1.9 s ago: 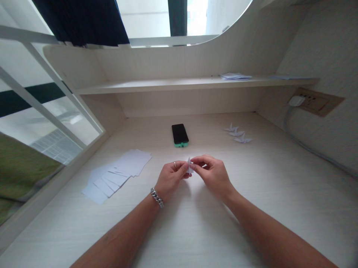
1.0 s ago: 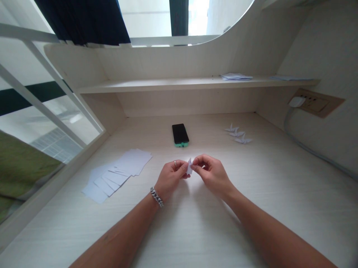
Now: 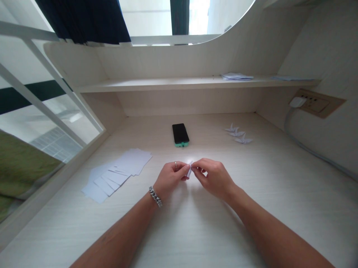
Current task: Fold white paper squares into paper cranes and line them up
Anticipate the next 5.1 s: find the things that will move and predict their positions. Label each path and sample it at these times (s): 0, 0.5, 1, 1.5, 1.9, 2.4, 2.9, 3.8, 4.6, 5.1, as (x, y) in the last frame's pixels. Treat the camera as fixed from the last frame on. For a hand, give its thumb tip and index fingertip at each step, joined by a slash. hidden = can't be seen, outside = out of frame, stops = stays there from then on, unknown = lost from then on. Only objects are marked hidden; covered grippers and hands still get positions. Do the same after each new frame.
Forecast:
left hand: (193, 167)/(192, 172) (194, 166)/(192, 173) (193, 165)/(194, 168) (191, 162)/(190, 163) (191, 163)/(191, 164) (192, 163)/(190, 165) (191, 163)/(190, 164) (193, 164)/(191, 166) (193, 163)/(189, 167) (195, 167)/(188, 162)

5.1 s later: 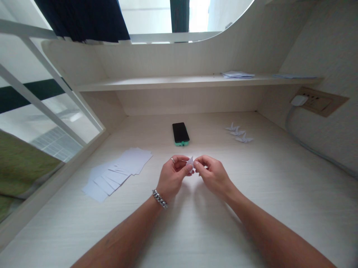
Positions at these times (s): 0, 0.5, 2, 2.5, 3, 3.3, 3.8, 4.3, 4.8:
left hand: (196, 166)/(188, 161) (194, 164)/(190, 163) (193, 165)/(190, 162) (190, 161)/(192, 160) (192, 165)/(190, 162) (189, 164)/(186, 159) (190, 167)/(189, 163) (192, 166)/(187, 174) (193, 165)/(190, 175)
right hand: (195, 162)/(193, 169) (194, 160)/(193, 164) (192, 164)/(192, 162) (192, 162)/(195, 160) (192, 164)/(191, 160) (195, 160)/(195, 158) (194, 170)/(196, 176) stops

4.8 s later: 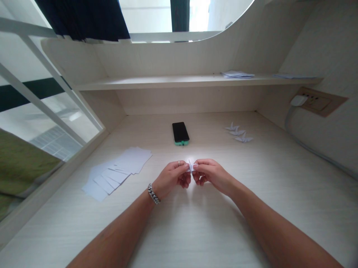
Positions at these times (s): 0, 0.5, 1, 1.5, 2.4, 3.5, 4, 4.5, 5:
white paper crane: (191, 167) (191, 162) (192, 161) (192, 165) (193, 164) (192, 162) (192, 163) (193, 163) (195, 161)
left hand: (193, 165)/(189, 174) (191, 161)/(189, 169) (187, 160)/(188, 170) (192, 163)/(188, 174) (190, 162)/(187, 172) (190, 162)/(187, 172) (189, 162)/(187, 172) (191, 163)/(188, 174) (188, 159)/(184, 170)
right hand: (192, 167)/(195, 175) (195, 161)/(196, 168) (197, 159)/(197, 167) (194, 162)/(194, 171) (198, 159)/(196, 168) (201, 153)/(206, 165) (204, 150)/(204, 166) (201, 153)/(205, 170) (200, 155)/(202, 165)

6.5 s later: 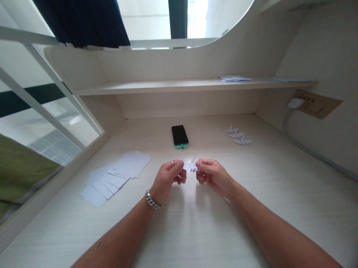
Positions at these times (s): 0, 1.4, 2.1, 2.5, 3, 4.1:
white paper crane: (192, 166) (187, 164) (204, 150) (232, 146) (249, 145) (248, 147)
left hand: (182, 160)/(183, 174) (188, 164)/(187, 170) (188, 167)/(187, 175) (189, 168)/(187, 175) (191, 170)/(188, 178) (191, 172)/(188, 181)
right hand: (195, 162)/(201, 172) (191, 169)/(191, 172) (208, 154)/(207, 157) (235, 148)/(233, 150) (252, 149)/(250, 150) (204, 141)/(200, 139)

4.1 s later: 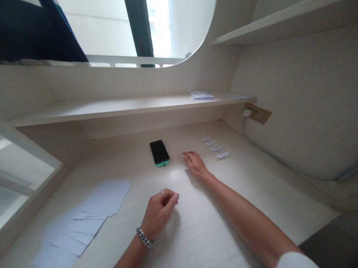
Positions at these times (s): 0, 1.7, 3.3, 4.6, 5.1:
left hand: (179, 196)/(177, 204) (176, 197)/(176, 206) (162, 188)/(163, 197) (155, 187)/(157, 192) (155, 186)/(157, 191)

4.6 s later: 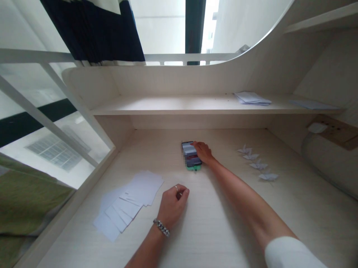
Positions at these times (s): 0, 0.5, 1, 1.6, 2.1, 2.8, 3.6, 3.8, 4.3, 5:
white paper square: (140, 188) (140, 188) (140, 188) (144, 188) (135, 202) (211, 222) (217, 242) (214, 238) (208, 227) (208, 224)
right hand: (194, 141)/(191, 145) (200, 147)/(195, 150) (210, 169)/(204, 171) (208, 188)/(204, 191) (209, 192)/(205, 195) (221, 210)/(221, 212) (226, 248)/(219, 246) (222, 228)/(219, 228) (218, 222)/(221, 214) (219, 219)/(225, 220)

